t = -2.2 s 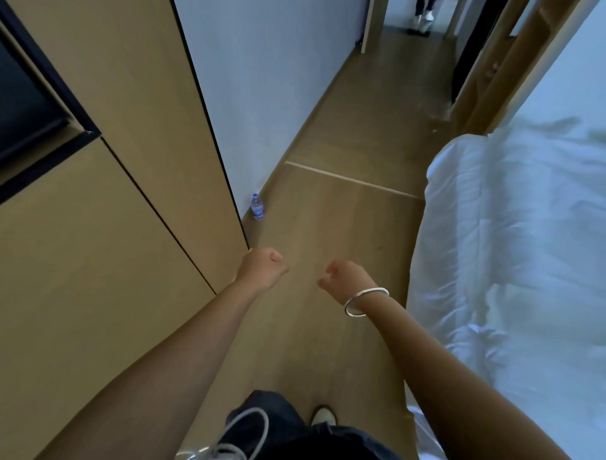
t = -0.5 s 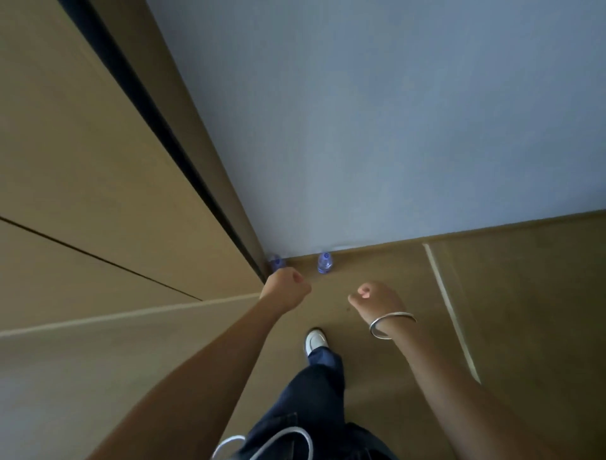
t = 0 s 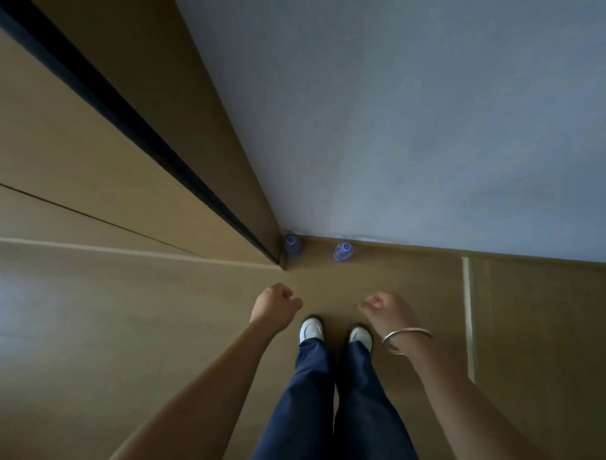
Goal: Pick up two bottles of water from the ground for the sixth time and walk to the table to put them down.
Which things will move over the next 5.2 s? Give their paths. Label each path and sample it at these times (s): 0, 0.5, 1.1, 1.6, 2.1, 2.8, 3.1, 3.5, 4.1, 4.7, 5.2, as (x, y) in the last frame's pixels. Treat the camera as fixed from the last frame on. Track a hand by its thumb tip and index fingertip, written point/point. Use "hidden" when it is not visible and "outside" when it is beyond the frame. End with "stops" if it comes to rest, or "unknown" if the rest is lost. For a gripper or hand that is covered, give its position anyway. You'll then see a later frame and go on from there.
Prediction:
clear water bottle with purple cap: (293, 246) (293, 246) (293, 246) (294, 244) (301, 261) (237, 294) outside hidden outside outside outside
clear water bottle with purple cap: (343, 252) (343, 252) (343, 252) (342, 251) (340, 264) (285, 253) (116, 315) outside outside outside outside
left hand: (299, 300)/(293, 295) (304, 286)/(294, 277) (299, 249)/(287, 242) (297, 241)/(288, 240) (306, 263)/(298, 260) (252, 259)/(242, 260) (58, 313)/(43, 331) outside outside outside outside
right hand: (360, 301)/(363, 307) (352, 318)/(355, 317) (335, 261)/(341, 254) (333, 255)/(346, 245) (333, 269)/(341, 258) (273, 271)/(282, 244) (72, 339)/(88, 296) outside outside outside outside

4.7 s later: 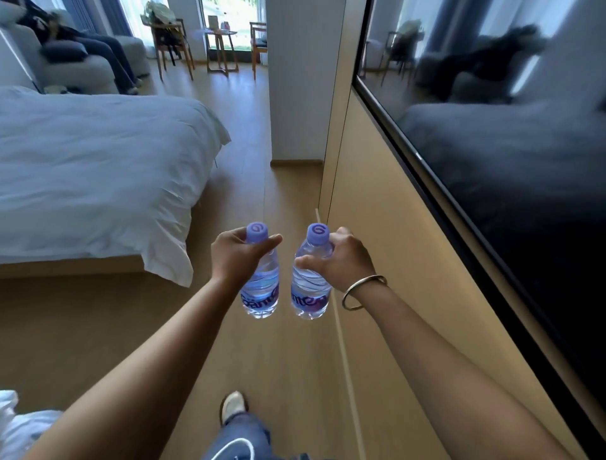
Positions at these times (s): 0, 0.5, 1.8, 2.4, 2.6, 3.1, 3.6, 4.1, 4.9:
clear water bottle with purple cap: (259, 273) (262, 191) (275, 94) (252, 71) (245, 63) (245, 54) (236, 46) (221, 37) (231, 24)
clear water bottle with purple cap: (312, 273) (302, 189) (292, 93) (267, 72) (259, 64) (257, 50) (246, 43) (229, 34) (239, 27)
left hand: (281, 234)/(271, 245) (279, 164)/(272, 170) (280, 81)/(271, 82) (256, 61)/(248, 61) (249, 52)/(242, 54) (246, 44)/(240, 46) (238, 38)/(232, 38) (225, 31)/(218, 30) (235, 19)/(228, 17)
right hand: (294, 261)/(317, 258) (289, 183)/(306, 181) (284, 89)/(292, 91) (261, 70)/(268, 71) (254, 62)/(261, 62) (251, 49)/(256, 50) (241, 42)/(247, 43) (227, 34)/(233, 34) (236, 25)/(241, 27)

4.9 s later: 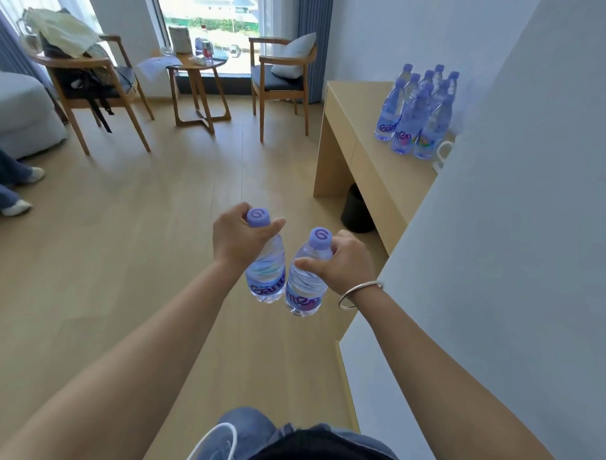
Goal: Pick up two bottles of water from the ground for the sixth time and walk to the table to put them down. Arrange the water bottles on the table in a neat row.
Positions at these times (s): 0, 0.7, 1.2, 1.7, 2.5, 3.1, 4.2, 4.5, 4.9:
clear water bottle with purple cap: (264, 258) (275, 144) (319, 112) (345, 90) (375, 83) (377, 87) (376, 85) (376, 78) (374, 73)
clear water bottle with purple cap: (309, 273) (295, 151) (337, 115) (359, 94) (382, 84) stops
left hand: (283, 218)/(248, 229) (300, 125)/(274, 121) (339, 98)/(320, 91) (364, 75)/(348, 72) (393, 77)/(386, 70) (391, 83)/(390, 76) (377, 88)/(386, 82) (377, 87)/(388, 84) (376, 78)/(382, 76)
right hand: (294, 257)/(318, 263) (292, 149)/(306, 151) (334, 111)/(348, 115) (355, 91)/(368, 94) (385, 80)/(396, 89) (384, 81)/(397, 91) (384, 58)/(395, 60) (387, 66)/(388, 64) (379, 63)/(382, 64)

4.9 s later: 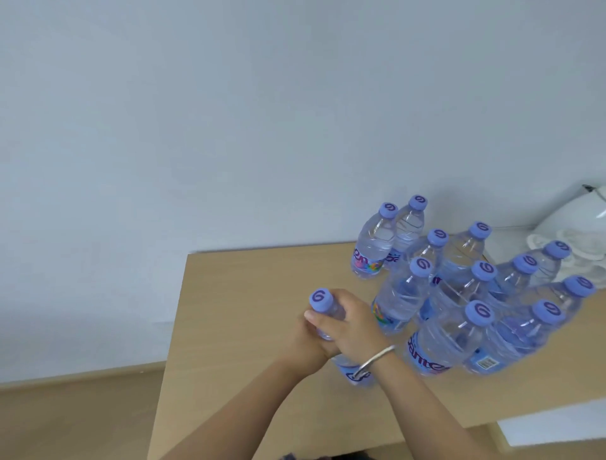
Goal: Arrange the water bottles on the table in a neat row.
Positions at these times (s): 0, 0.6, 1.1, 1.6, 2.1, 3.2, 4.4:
clear water bottle with purple cap: (339, 337) (309, 313) (320, 292) (296, 267) (251, 255) (196, 238) (194, 229)
left hand: (346, 335)/(347, 317) (308, 374)/(301, 340) (321, 373)/(339, 344) (319, 351)/(313, 323) (276, 328)/(254, 293) (212, 264)/(194, 263) (276, 304)/(258, 281)
right hand: (304, 312)/(315, 307) (315, 253)/(317, 261) (333, 232)/(301, 221) (288, 223)/(282, 204) (241, 242)/(249, 220) (186, 248)/(199, 217) (373, 280)/(381, 270)

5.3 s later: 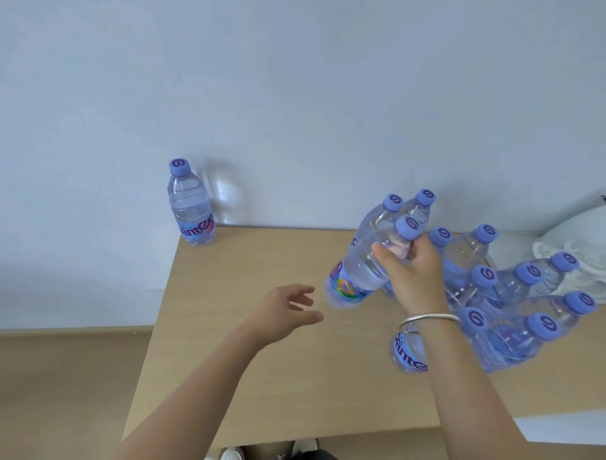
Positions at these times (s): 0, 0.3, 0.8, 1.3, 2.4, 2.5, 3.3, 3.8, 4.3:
clear water bottle with purple cap: (371, 264) (317, 250) (278, 217) (227, 230) (176, 253) (173, 251) (174, 229) (174, 224) (174, 224)
left hand: (323, 312)/(315, 283) (280, 298)/(316, 289) (286, 277)/(277, 245) (229, 307)/(247, 279) (202, 300)/(183, 276) (200, 293)/(182, 272) (201, 267)/(183, 246) (212, 279)/(184, 263) (275, 307)/(245, 271)
right hand: (375, 242)/(385, 233) (352, 197)/(340, 188) (273, 180)/(293, 172) (229, 193)/(228, 167) (171, 261)/(174, 229) (170, 260)/(172, 228) (174, 241)/(178, 207) (270, 209)/(283, 189) (369, 208)/(388, 209)

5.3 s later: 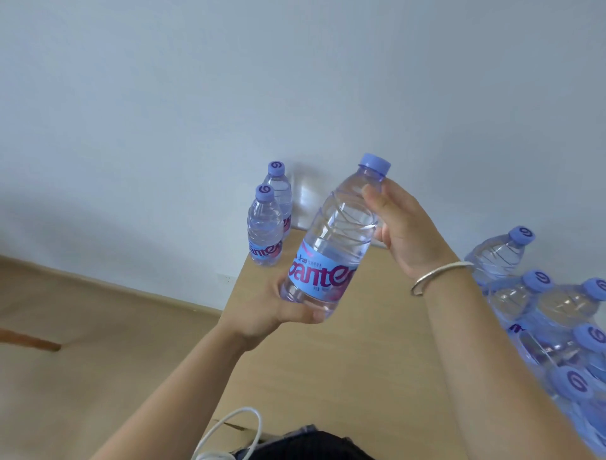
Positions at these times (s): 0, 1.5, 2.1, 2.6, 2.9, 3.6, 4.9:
clear water bottle with purple cap: (333, 241) (252, 272) (258, 261) (254, 255) stops
clear water bottle with purple cap: (511, 298) (511, 298) (511, 298) (511, 298) (511, 298) (497, 303) (350, 270)
left hand: (327, 317)/(332, 290) (256, 313)/(250, 297) (255, 289)/(246, 273) (259, 297)/(237, 289) (271, 317)/(250, 300) (403, 334)/(390, 307) (344, 349)/(352, 326)
right hand: (352, 194)/(342, 187) (223, 283)/(248, 250) (228, 266)/(251, 243) (236, 276)/(263, 237) (348, 270)/(373, 252) (488, 283)/(531, 291) (353, 237)/(347, 217)

